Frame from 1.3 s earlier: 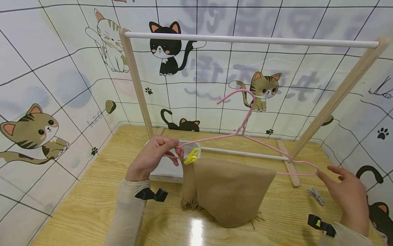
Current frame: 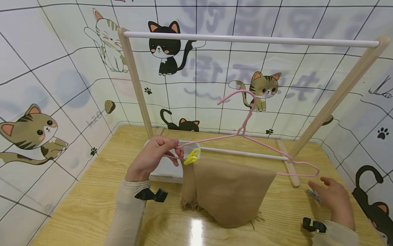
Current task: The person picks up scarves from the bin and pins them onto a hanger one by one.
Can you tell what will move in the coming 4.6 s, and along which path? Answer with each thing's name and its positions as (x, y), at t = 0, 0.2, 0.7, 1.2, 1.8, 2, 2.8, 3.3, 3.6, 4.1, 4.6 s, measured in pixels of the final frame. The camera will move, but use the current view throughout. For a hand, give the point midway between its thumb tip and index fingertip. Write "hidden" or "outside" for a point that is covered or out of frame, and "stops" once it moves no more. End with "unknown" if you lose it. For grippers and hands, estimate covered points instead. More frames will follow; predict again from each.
gray clothespin: (314, 195) (314, 195) (316, 197) (319, 199) hidden hidden (324, 181) (332, 173) (335, 170) (339, 163) (343, 159)
right hand: (321, 179) (319, 182) (318, 189) (321, 193) (320, 193) (321, 193) (331, 177) (339, 172) (344, 167) (349, 161) (355, 156)

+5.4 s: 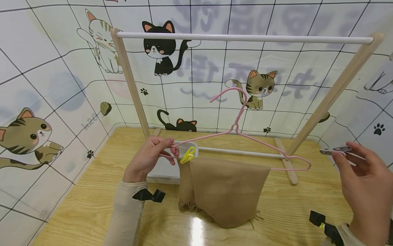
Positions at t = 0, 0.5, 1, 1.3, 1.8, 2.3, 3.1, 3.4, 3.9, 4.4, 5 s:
gray clothespin: (336, 150) (339, 150) (333, 151) (334, 151) (318, 155) (306, 157) (289, 163) (284, 164) (272, 166) (264, 167) (263, 166)
right hand: (348, 147) (351, 146) (346, 148) (346, 149) (327, 154) (314, 155) (297, 164) (294, 165) (283, 167) (272, 166) (271, 164)

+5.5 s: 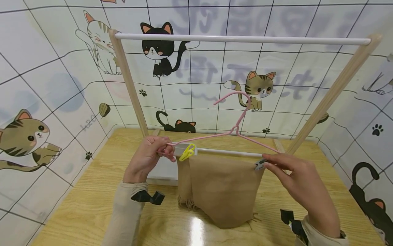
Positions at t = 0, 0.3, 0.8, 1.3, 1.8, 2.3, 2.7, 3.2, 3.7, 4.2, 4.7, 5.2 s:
pink wire hanger: (235, 135) (231, 130) (230, 130) (230, 130) (230, 132) (230, 133) (228, 132) (235, 125) (239, 124) (243, 122) stops
tan fringed scarf: (221, 189) (220, 187) (219, 186) (219, 186) (217, 186) (217, 187) (216, 188) (221, 185) (225, 185) (229, 185) stops
gray clothespin: (260, 165) (261, 160) (260, 161) (260, 160) (257, 161) (257, 164) (256, 164) (264, 162) (269, 162) (273, 163) (276, 162) (276, 161)
yellow clothespin: (187, 153) (185, 152) (185, 152) (184, 152) (183, 150) (183, 151) (183, 152) (189, 147) (192, 148) (196, 148) stops
left hand: (165, 146) (164, 145) (164, 144) (163, 143) (162, 143) (163, 143) (167, 141) (157, 128) (137, 115) (132, 101) (138, 96) (143, 95)
right hand: (267, 162) (268, 158) (292, 149) (277, 146) (271, 156) (281, 163) (281, 164) (290, 163) (296, 162) (302, 163) (304, 162) (304, 160)

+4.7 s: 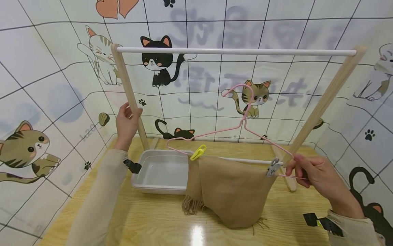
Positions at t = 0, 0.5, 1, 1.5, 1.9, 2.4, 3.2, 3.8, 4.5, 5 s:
pink wire hanger: (243, 128) (242, 127) (242, 126) (241, 123) (242, 119) (243, 113) (244, 104) (242, 98) (243, 90) (242, 87)
tan fringed scarf: (230, 190) (230, 190) (230, 189) (230, 186) (230, 183) (230, 177) (229, 170) (227, 165) (226, 159) (225, 158)
gray clothespin: (274, 167) (274, 167) (274, 166) (274, 163) (274, 159) (274, 153) (274, 145) (272, 140) (271, 133) (269, 130)
yellow clothespin: (198, 153) (198, 153) (198, 152) (198, 149) (199, 145) (199, 140) (199, 130) (197, 126) (196, 119) (196, 117)
right hand: (301, 167) (301, 165) (301, 164) (303, 161) (303, 158) (305, 153) (305, 144) (302, 139) (300, 132) (299, 128)

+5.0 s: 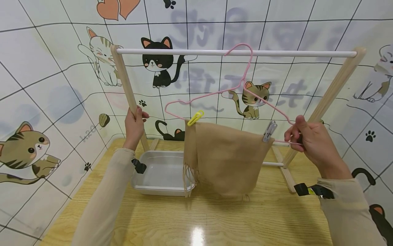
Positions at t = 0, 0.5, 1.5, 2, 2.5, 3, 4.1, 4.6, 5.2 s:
pink wire hanger: (242, 87) (244, 83) (242, 82) (243, 82) (245, 82) (248, 82) (252, 88) (253, 89) (256, 89)
tan fringed scarf: (225, 159) (227, 154) (225, 151) (226, 151) (228, 150) (231, 150) (236, 150) (239, 150) (242, 148)
gray clothespin: (270, 131) (271, 128) (268, 126) (270, 126) (271, 126) (272, 126) (276, 130) (277, 130) (280, 130)
yellow clothespin: (196, 118) (196, 114) (195, 111) (196, 111) (199, 110) (203, 110) (210, 113) (214, 112) (219, 110)
right hand: (299, 129) (301, 126) (298, 124) (300, 124) (301, 125) (303, 126) (305, 130) (305, 131) (308, 133)

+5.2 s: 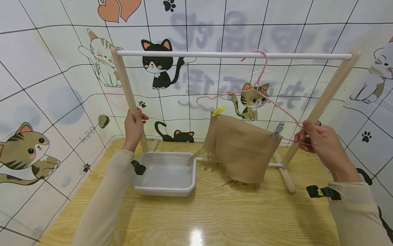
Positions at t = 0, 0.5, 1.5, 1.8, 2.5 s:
left hand: (144, 110) (143, 110) (143, 110) (145, 115) (139, 124)
right hand: (305, 133) (303, 132) (305, 139) (303, 145) (300, 158)

